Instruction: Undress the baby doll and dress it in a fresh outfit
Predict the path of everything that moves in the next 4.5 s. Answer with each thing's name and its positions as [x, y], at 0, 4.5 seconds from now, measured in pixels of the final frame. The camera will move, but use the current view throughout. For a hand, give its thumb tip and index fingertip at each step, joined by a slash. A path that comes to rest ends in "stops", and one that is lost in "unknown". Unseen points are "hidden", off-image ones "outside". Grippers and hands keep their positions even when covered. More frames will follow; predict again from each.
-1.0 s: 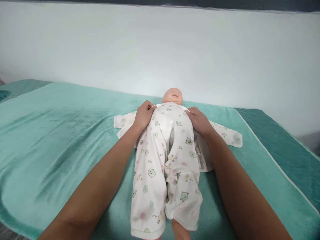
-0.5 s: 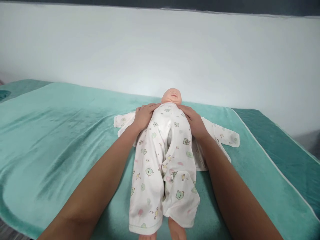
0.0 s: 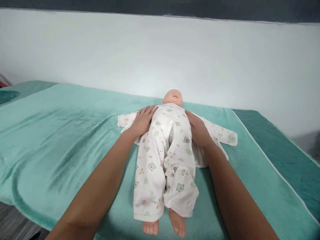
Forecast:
baby doll: [173, 99] [177, 91]
left hand: [153, 120]/[158, 107] [159, 121]/[162, 116]
right hand: [186, 121]/[178, 112] [192, 121]/[186, 127]

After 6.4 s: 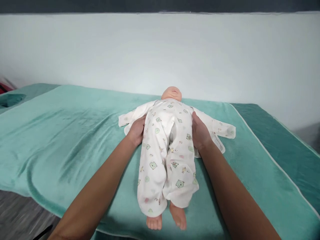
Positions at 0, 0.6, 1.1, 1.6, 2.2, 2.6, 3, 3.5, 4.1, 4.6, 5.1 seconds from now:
white printed baby pants: [167, 152] [168, 156] [168, 155] [165, 160] [167, 153] [169, 159] [168, 165] [166, 161] [166, 158] [166, 160] [167, 155]
left hand: [154, 117]/[157, 112] [140, 178]/[144, 174] [144, 202]/[146, 202] [127, 213]/[129, 209] [163, 201]/[170, 192] [168, 204]/[175, 198] [168, 239]/[177, 238] [166, 233]/[177, 229] [143, 220]/[148, 214] outside/[152, 238] [147, 157]/[153, 149]
right hand: [192, 110]/[181, 110] [189, 171]/[191, 152] [165, 204]/[157, 203] outside [186, 194]/[182, 189] [198, 223]/[197, 232] [200, 238]/outside [191, 236]/outside [189, 220]/[191, 234] [190, 218]/[193, 233] [191, 161]/[184, 148]

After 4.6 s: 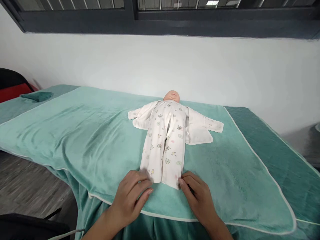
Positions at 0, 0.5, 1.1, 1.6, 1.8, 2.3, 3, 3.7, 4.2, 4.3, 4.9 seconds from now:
white printed baby shirt: [195, 124] [195, 124] [195, 124] [195, 124] [195, 124] [195, 124] [194, 124] [183, 118] [174, 113] [173, 114] [170, 109]
left hand: [147, 188]/[153, 184] [151, 141]/[156, 136] [161, 130]/[163, 123] [157, 129]/[158, 131] [153, 137]/[152, 142] [147, 136]/[150, 139] [141, 132]/[146, 132] [140, 132]/[145, 132] [140, 126]/[134, 124] [140, 126]/[136, 124] [166, 120]/[165, 120]
right hand: [180, 179]/[182, 189] [185, 146]/[180, 136] [179, 135]/[177, 133] [180, 138]/[176, 142] [182, 143]/[180, 147] [187, 143]/[185, 147] [204, 121]/[205, 125] [184, 138]/[180, 137] [183, 114]/[180, 112] [180, 106]/[178, 104] [175, 108]/[176, 103]

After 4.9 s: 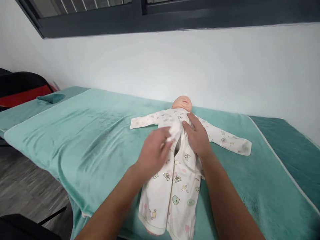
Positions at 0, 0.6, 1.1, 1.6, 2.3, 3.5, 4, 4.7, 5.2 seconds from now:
white printed baby shirt: [178, 123] [173, 133] [171, 131] [179, 128] [182, 132] [181, 136] stops
left hand: [170, 139]/[169, 139] [169, 160]/[174, 162] [154, 150]/[154, 157] [153, 155]/[158, 153] [174, 156]/[182, 157] [184, 106]/[184, 109] [183, 107]/[184, 108] [182, 111]/[183, 107] [179, 111]/[182, 113]
right hand: [183, 122]/[185, 113] [171, 122]/[172, 118] [167, 116]/[170, 115] [188, 110]/[190, 112] [190, 116]/[194, 118] [188, 108]/[188, 112] [186, 108]/[185, 110] [179, 114]/[182, 109] [183, 114]/[183, 114]

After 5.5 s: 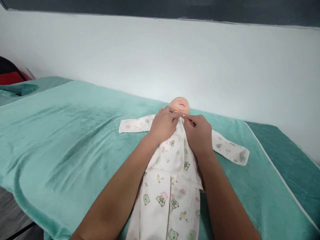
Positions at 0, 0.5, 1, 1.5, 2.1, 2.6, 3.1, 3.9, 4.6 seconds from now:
left hand: [175, 117]/[183, 115] [175, 117]/[184, 115] [173, 120]/[181, 122] [178, 123]/[180, 127] [182, 126]/[181, 127] [181, 126]/[181, 127] [183, 124]/[182, 130] [179, 129]/[178, 132] [180, 127]/[180, 131]
right hand: [187, 120]/[182, 118] [185, 120]/[177, 121] [185, 129]/[187, 131] [188, 134]/[189, 138] [187, 129]/[187, 132] [185, 130]/[184, 129] [182, 132]/[181, 128] [182, 132]/[181, 126] [184, 147]/[188, 146]

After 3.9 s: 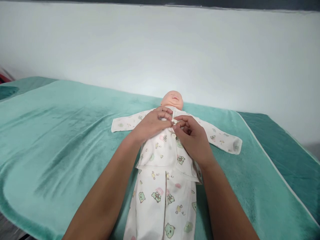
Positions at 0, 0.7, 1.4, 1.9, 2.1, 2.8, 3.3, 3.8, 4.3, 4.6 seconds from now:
left hand: [173, 124]/[172, 126] [173, 121]/[174, 125] [177, 138]/[175, 138] [176, 131]/[172, 132] [177, 133]/[173, 134] [177, 134]/[173, 134] [177, 135]/[173, 135] [181, 135]/[175, 134] [179, 137]/[174, 133] [180, 134]/[173, 129]
right hand: [175, 126]/[175, 120] [178, 141]/[182, 140] [179, 141]/[187, 151] [179, 136]/[186, 144] [178, 133]/[181, 141] [177, 128]/[181, 143] [178, 128]/[180, 138] stops

